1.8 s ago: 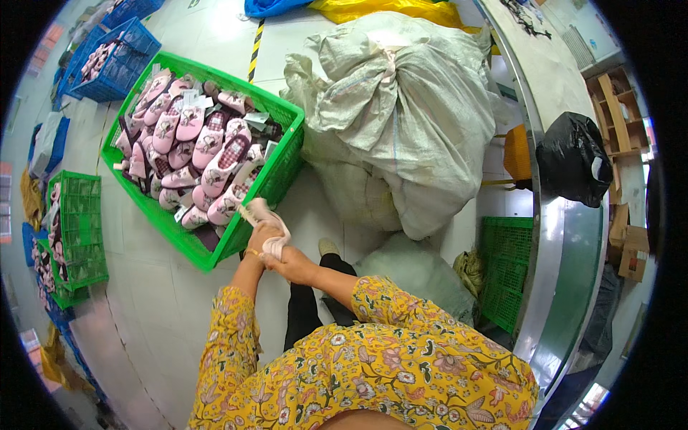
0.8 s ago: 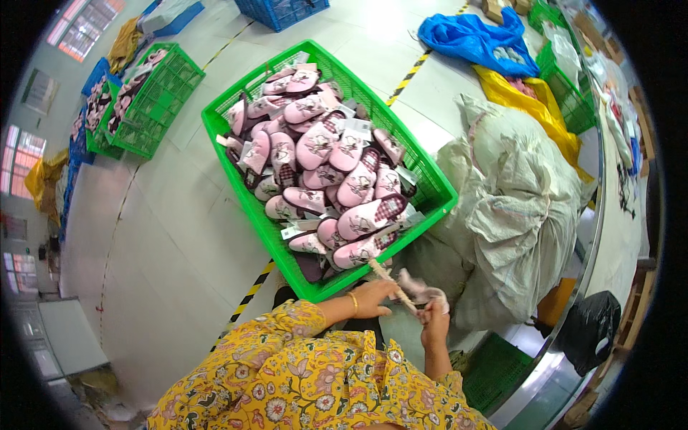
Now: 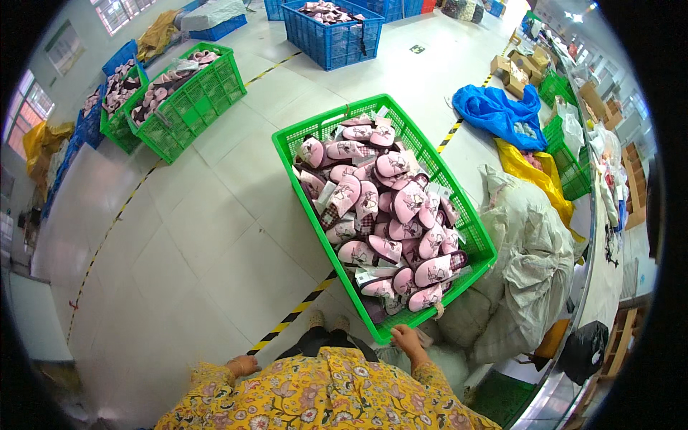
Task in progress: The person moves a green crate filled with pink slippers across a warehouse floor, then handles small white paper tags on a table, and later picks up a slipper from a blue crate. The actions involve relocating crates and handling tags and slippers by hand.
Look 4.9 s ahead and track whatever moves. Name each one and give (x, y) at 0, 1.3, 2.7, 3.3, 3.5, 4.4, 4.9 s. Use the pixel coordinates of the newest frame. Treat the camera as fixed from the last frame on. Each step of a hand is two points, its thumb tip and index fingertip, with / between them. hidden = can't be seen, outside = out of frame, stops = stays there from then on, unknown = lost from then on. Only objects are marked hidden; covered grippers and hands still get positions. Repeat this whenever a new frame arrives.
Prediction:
left hand: (260, 368)/(255, 367) (206, 218)/(206, 222) (220, 96)/(220, 100) (227, 70)/(226, 73) (222, 58)/(222, 62) (227, 54)/(223, 59) (225, 51)/(223, 58)
right hand: (393, 331)/(394, 329) (316, 201)/(319, 204) (302, 70)/(304, 72) (286, 40)/(288, 42) (290, 36)/(291, 38) (259, 24)/(260, 26) (248, 27)/(250, 29)

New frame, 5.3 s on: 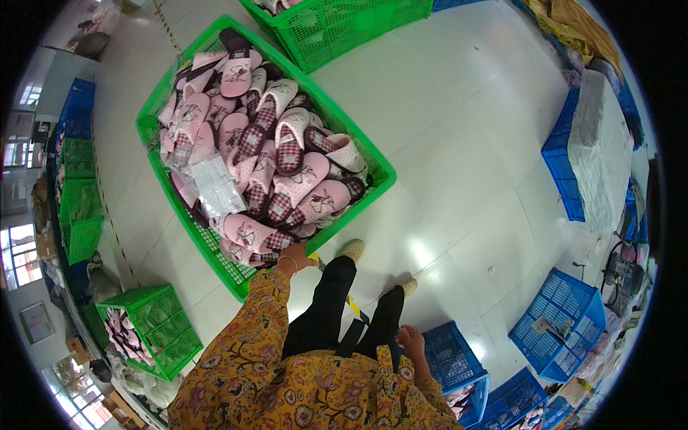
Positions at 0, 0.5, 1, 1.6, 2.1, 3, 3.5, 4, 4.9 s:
green crate of pink slippers: (258, 156) (268, 152) (253, 156) (269, 161) (293, 160) (392, 150) (480, 123) (517, 112) (562, 112)
left hand: (316, 263)/(307, 249) (313, 251)/(305, 245) (305, 251)/(298, 246) (341, 261)/(328, 253) (362, 236)/(355, 236) (454, 222)/(438, 221) (531, 215)/(518, 214) (558, 173)/(540, 167) (584, 185)/(577, 181)
right hand: (403, 328)/(401, 327) (415, 350)/(416, 351) (446, 350)/(443, 349) (474, 321)/(478, 320) (523, 318)/(520, 321) (583, 247)/(579, 248) (626, 155)/(630, 152) (614, 140)/(616, 136) (609, 114)/(610, 113)

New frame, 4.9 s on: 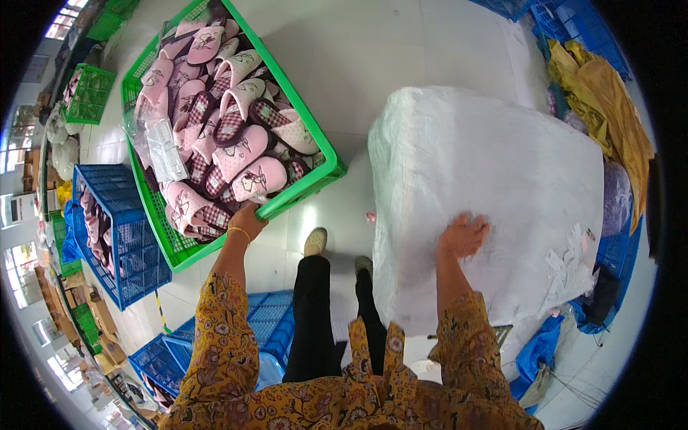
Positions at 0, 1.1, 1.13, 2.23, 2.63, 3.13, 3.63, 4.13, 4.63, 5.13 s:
green crate of pink slippers: (220, 129) (274, 190) (277, 190) (315, 177) stops
small stack of long white paper tags: (559, 288) (559, 288) (559, 288) (554, 279) (551, 283) (559, 296) (556, 308) (556, 286) (551, 285) (551, 282)
pile of white paper tags: (566, 263) (566, 263) (566, 263) (566, 263) (566, 263) (566, 263) (566, 263) (566, 263) (566, 263) (566, 239)
left hand: (265, 219)/(255, 207) (298, 333)/(294, 316) (302, 330)/(298, 313) (475, 272)/(487, 239) (474, 273)/(486, 237) (475, 274)/(484, 238) (534, 289)/(529, 270) (530, 261)/(528, 265) (527, 278)/(522, 281) (527, 276)/(524, 280)
right hand: (466, 211)/(482, 215) (455, 190)/(473, 195) (455, 191)/(473, 197) (537, 285)/(545, 285) (537, 282)/(534, 282) (540, 299)/(535, 297) (530, 314)/(523, 307) (539, 289)/(536, 284) (568, 250)/(573, 238) (563, 245)/(567, 236)

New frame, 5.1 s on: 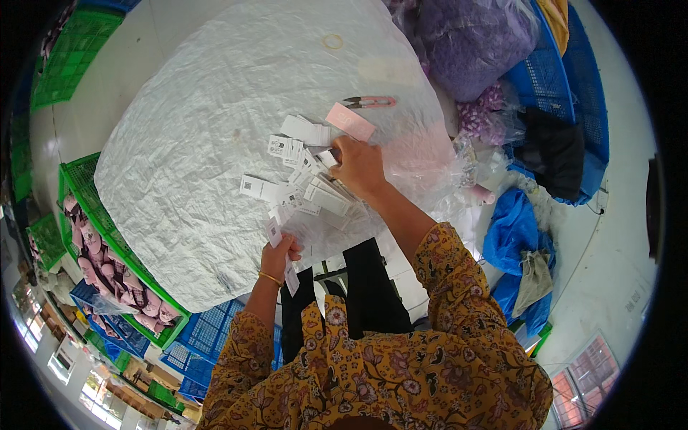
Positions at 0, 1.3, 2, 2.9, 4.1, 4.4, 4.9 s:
small stack of long white paper tags: (282, 256) (284, 252) (266, 194) (258, 187) (272, 244) (273, 244) (276, 216)
pile of white paper tags: (307, 170) (305, 162) (307, 164) (307, 158) (310, 168) (310, 168) (307, 155)
left hand: (290, 236)/(292, 240) (293, 236)/(296, 238) (258, 190)/(258, 196) (254, 188)/(251, 190) (239, 226)/(275, 222) (266, 220)/(275, 224) (279, 193)/(281, 187)
right hand: (337, 166)/(339, 150) (315, 189)/(324, 165) (318, 180)/(330, 167) (311, 188)/(311, 170) (298, 254)/(299, 246) (303, 253)/(309, 238) (331, 169)/(343, 140)

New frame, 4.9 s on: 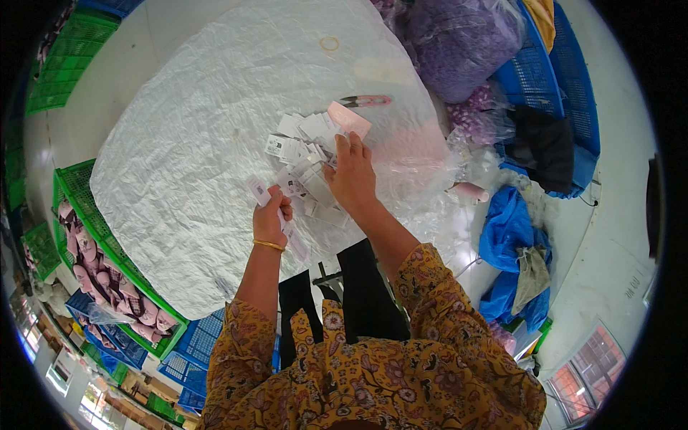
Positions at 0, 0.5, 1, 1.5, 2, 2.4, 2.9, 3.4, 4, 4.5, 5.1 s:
small stack of long white paper tags: (275, 216) (271, 214) (280, 210) (263, 222) (274, 216) (278, 212) (283, 211) (299, 224) (361, 248) (413, 256) (407, 237)
pile of white paper tags: (305, 154) (306, 158) (303, 153) (311, 166) (309, 162) (306, 155) (302, 155) (316, 171) stops
left hand: (278, 193)/(279, 188) (278, 192)/(282, 194) (291, 190)/(295, 190) (267, 202)/(273, 196) (283, 194)/(286, 184) (284, 195)/(286, 193) (288, 195)/(290, 196) (290, 198)/(300, 194) (344, 232)/(353, 223) (353, 236)/(349, 233) (324, 232)/(320, 229)
right hand: (330, 167)/(341, 138) (302, 195)/(308, 162) (305, 189)/(311, 157) (330, 159)/(335, 127) (327, 157)/(325, 124) (298, 184)/(307, 147) (321, 178)/(328, 158) (314, 242)/(311, 237) (350, 264)/(343, 256) (397, 271)/(393, 266) (394, 246)/(393, 244)

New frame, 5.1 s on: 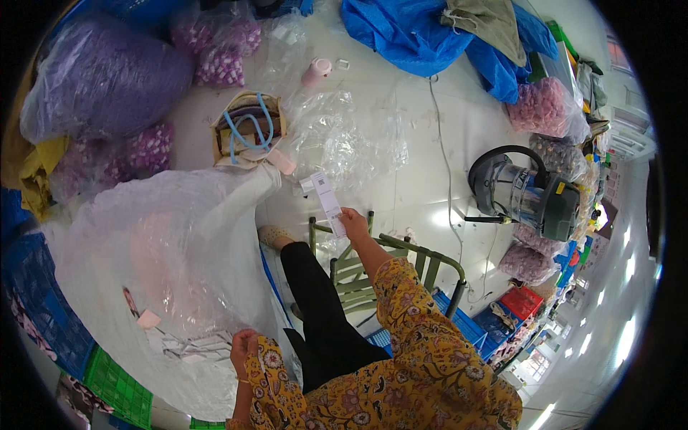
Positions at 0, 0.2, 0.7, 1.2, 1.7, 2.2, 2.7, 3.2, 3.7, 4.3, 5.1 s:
small stack of long white paper tags: (328, 204) (326, 195) (324, 213) (326, 213) (329, 217) (335, 223) (330, 185) (319, 163) stops
left hand: (254, 338)/(253, 336) (250, 340)/(249, 338) (256, 336)/(252, 333) (259, 333)/(257, 330) (258, 333)/(258, 331) (257, 332)/(257, 331) (251, 343)/(255, 340) (251, 341)/(256, 338) (263, 325)/(262, 322) (261, 356)/(260, 350) (239, 354)/(229, 351)
right hand: (338, 216)/(337, 211) (336, 208)/(336, 202) (335, 226)/(334, 220) (338, 224)/(338, 218) (340, 228)/(339, 222) (345, 232)/(344, 227) (339, 193)/(341, 188) (348, 207)/(349, 205) (336, 247)/(336, 247) (279, 318)/(276, 309) (242, 347)/(219, 340)

